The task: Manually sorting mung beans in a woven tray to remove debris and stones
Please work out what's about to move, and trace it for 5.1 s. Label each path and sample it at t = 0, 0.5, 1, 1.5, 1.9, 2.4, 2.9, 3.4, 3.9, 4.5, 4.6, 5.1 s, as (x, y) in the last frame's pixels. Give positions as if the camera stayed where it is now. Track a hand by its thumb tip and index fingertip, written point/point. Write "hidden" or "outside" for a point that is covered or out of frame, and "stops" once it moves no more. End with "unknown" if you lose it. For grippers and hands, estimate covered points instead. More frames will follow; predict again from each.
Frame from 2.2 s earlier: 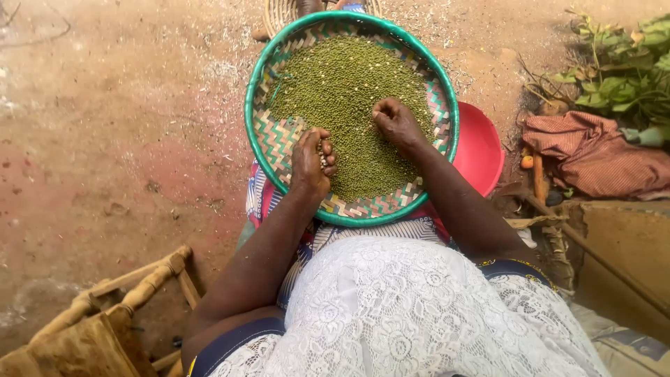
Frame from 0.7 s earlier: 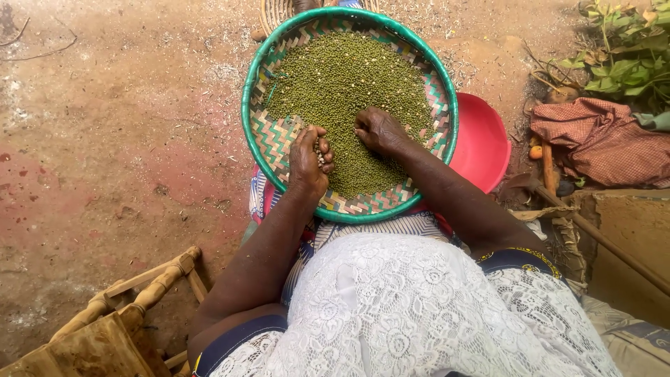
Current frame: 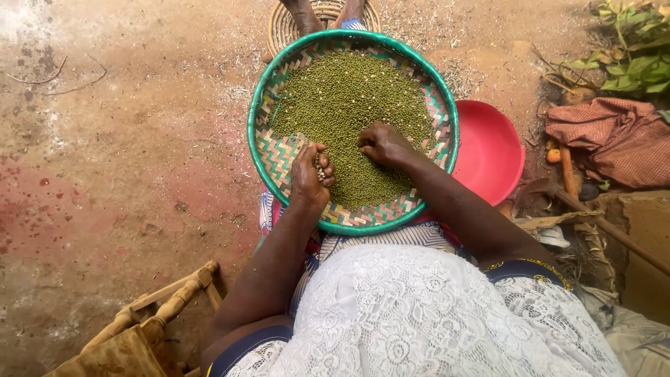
handful of pale seeds and debris: (319, 170) (324, 171) (326, 170) (326, 167) (328, 159) (322, 159) (328, 161) (325, 161) (331, 163) (333, 163) (333, 163) (338, 170)
left hand: (309, 145)/(321, 148) (316, 146)/(326, 150) (318, 146)/(330, 153) (314, 142)/(326, 148) (309, 137)/(331, 129) (301, 138)/(329, 123) (304, 138)/(334, 119) (301, 138)/(333, 126) (307, 142)/(339, 118) (314, 142)/(345, 118) (315, 143)/(346, 122) (373, 171)/(382, 181)
right hand: (364, 152)/(362, 148) (368, 129)/(368, 126) (352, 139)/(348, 137) (357, 169)/(358, 165) (356, 168)/(357, 164) (368, 152)/(365, 149) (341, 200)/(344, 173) (401, 166)/(395, 161) (386, 164)/(386, 157) (385, 157)/(394, 156) (390, 142)/(391, 142) (396, 142)/(395, 138)

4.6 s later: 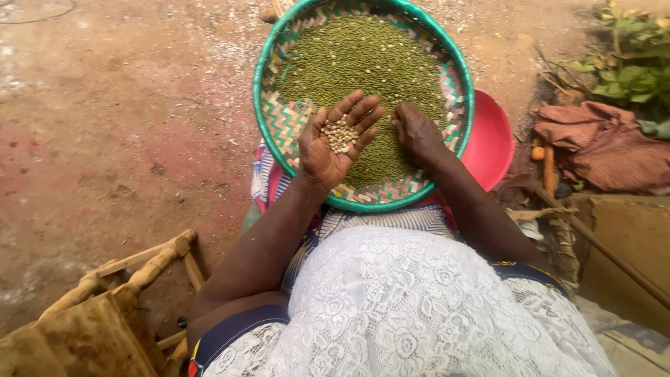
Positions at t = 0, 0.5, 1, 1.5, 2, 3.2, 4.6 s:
handful of pale seeds and debris: (339, 134) (342, 142) (345, 149) (345, 144) (344, 144) (343, 142) (344, 149)
left hand: (323, 109)/(359, 89) (377, 147)/(385, 158) (338, 120)/(354, 130) (338, 117)/(360, 117) (332, 117)/(354, 121) (328, 116)/(351, 120) (339, 122)/(351, 121)
right hand: (394, 119)/(395, 120) (399, 120)/(398, 116) (394, 123)/(397, 120) (392, 124)/(393, 120) (399, 110)/(395, 103) (398, 100)/(398, 99) (412, 138)/(415, 137)

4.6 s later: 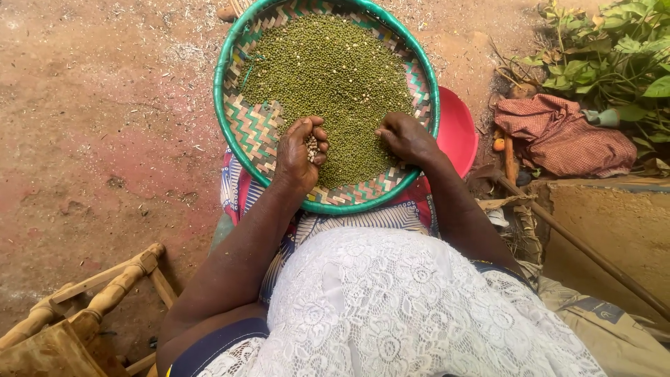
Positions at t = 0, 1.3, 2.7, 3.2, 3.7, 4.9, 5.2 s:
right hand: (380, 135)/(382, 134) (383, 147)/(379, 143) (380, 135)/(378, 130) (376, 138)/(377, 132) (391, 124)/(386, 117) (379, 150)/(383, 144) (385, 131)/(383, 128)

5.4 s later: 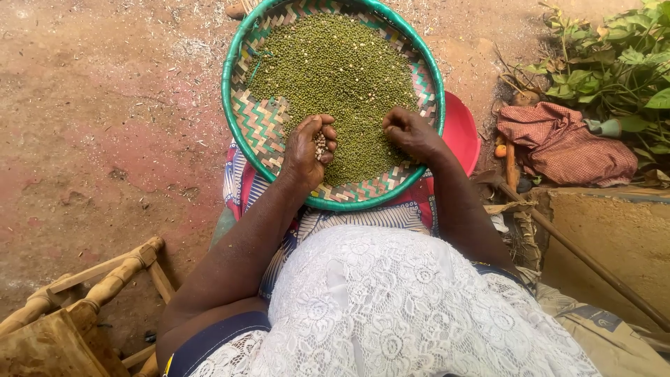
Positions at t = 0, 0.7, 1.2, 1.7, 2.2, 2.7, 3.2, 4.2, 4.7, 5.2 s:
handful of pale seeds and debris: (320, 145) (320, 144) (322, 146) (323, 146) (322, 144) (330, 145) (327, 144) (313, 142) (308, 157) (307, 155)
left hand: (315, 119)/(329, 119) (316, 118)/(330, 118) (317, 119)/(332, 119) (317, 119)/(331, 119) (316, 117)/(331, 118) (319, 114)/(343, 126) (322, 112)/(338, 128) (308, 112)/(323, 122) (305, 124)/(316, 130) (307, 127)/(317, 130)
right hand: (391, 132)/(382, 127) (380, 151)/(382, 148) (381, 155)/(386, 151) (378, 152)/(384, 149) (387, 121)/(387, 115) (379, 120)/(375, 117) (390, 107)/(377, 93) (353, 132)/(355, 129) (374, 119)/(376, 115) (370, 103)/(374, 105)

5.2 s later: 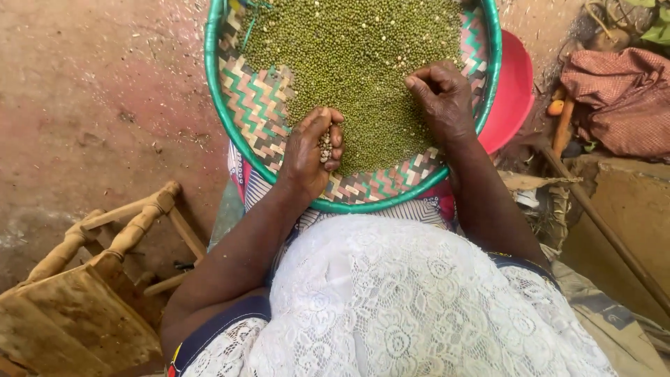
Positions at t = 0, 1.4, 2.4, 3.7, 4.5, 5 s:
green-rimmed woven tray of mung beans: (352, 68) (355, 66) (355, 62) (374, 72) (375, 59) (375, 59)
handful of pale seeds and debris: (326, 147) hidden hidden hidden (292, 103) (294, 100)
left hand: (327, 114)/(339, 117) (199, 45)/(201, 49) (218, 19)/(219, 52) (240, 111)/(256, 138) (271, 61)/(292, 89) (277, 59)/(297, 86)
right hand: (406, 82)/(411, 85) (415, 88)/(433, 61) (392, 155)/(410, 159) (361, 130)/(340, 124) (385, 106)/(384, 101) (387, 108)/(385, 102)

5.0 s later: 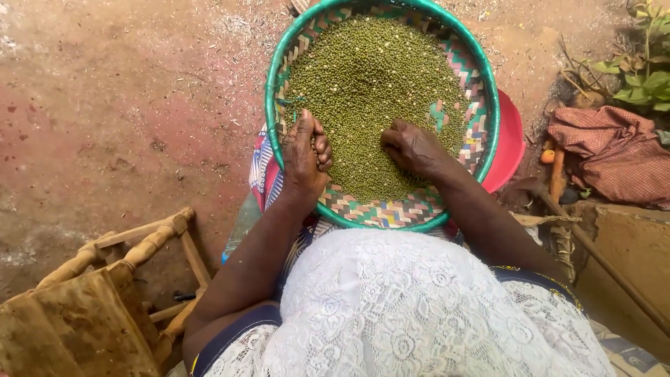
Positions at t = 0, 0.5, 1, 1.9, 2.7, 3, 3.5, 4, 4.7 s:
handful of pale seeds and debris: (313, 143) (314, 144) (315, 144) (315, 142) (316, 141) (316, 140) (311, 135) (309, 132) (303, 129)
left hand: (301, 110)/(317, 132) (301, 110)/(318, 132) (303, 110)/(320, 132) (303, 108)/(320, 128) (303, 106)/(319, 126) (300, 105)/(319, 124) (292, 102)/(312, 119) (288, 100)/(309, 116) (278, 102)/(303, 116)
right hand: (389, 151)/(388, 146) (404, 116)/(401, 118) (377, 151)/(377, 147) (380, 170)/(377, 165) (374, 155)/(376, 149) (380, 147)/(376, 141) (348, 158)/(344, 153) (354, 143)/(352, 140) (336, 144)/(338, 140)

